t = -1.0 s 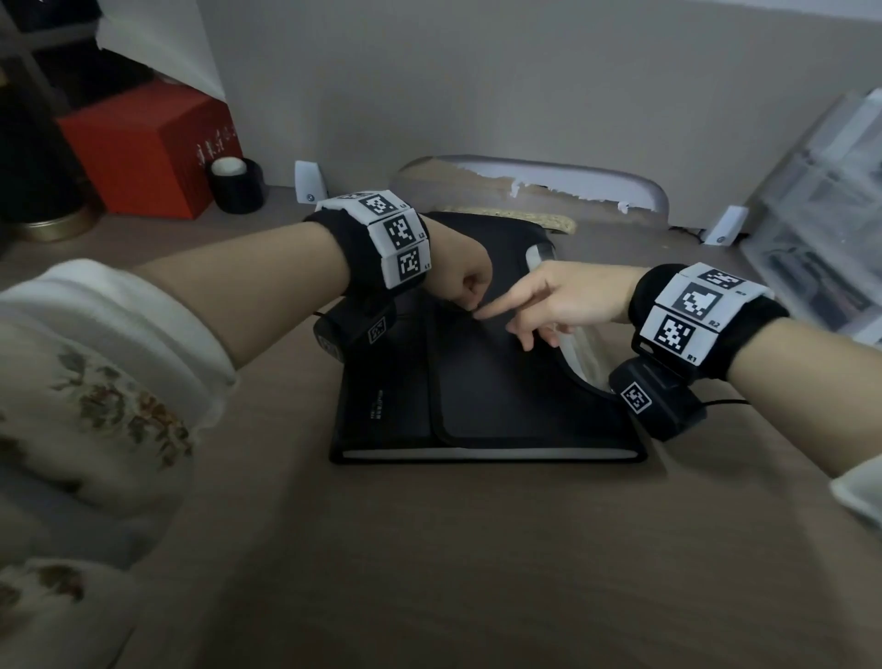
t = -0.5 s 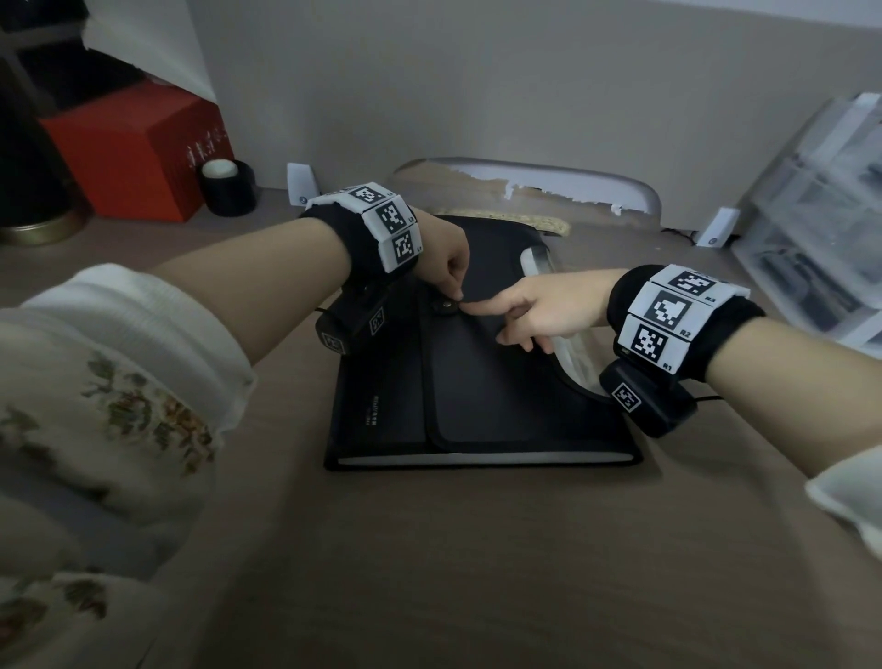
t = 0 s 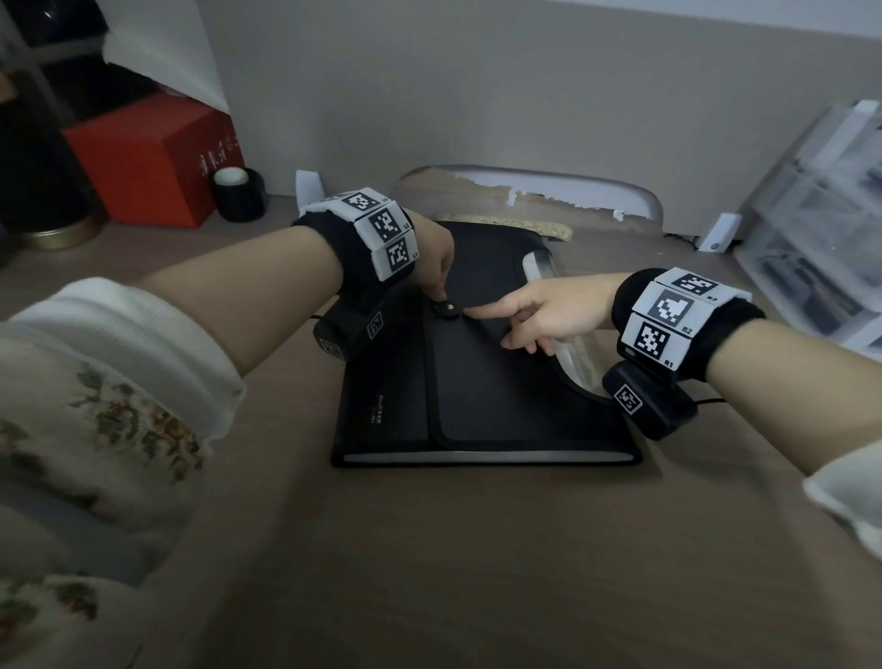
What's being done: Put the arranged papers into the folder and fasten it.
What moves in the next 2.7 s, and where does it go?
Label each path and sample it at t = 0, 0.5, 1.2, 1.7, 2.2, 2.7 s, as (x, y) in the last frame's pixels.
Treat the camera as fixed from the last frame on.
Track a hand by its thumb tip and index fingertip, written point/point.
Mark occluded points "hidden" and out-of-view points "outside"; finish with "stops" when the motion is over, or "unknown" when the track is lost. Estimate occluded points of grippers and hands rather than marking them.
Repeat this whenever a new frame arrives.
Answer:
black document folder: (474, 349) (474, 349) (550, 351) (680, 349) (716, 333) (719, 329)
left hand: (445, 297)/(424, 294) (387, 257)/(363, 269) (471, 345)/(408, 340) (589, 335)/(537, 339) (630, 322)/(584, 325) (652, 323)/(598, 319)
right hand: (500, 341)/(458, 311) (530, 304)/(510, 291) (607, 338)/(615, 323) (662, 352)/(720, 322) (699, 334)/(757, 321) (708, 337)/(758, 310)

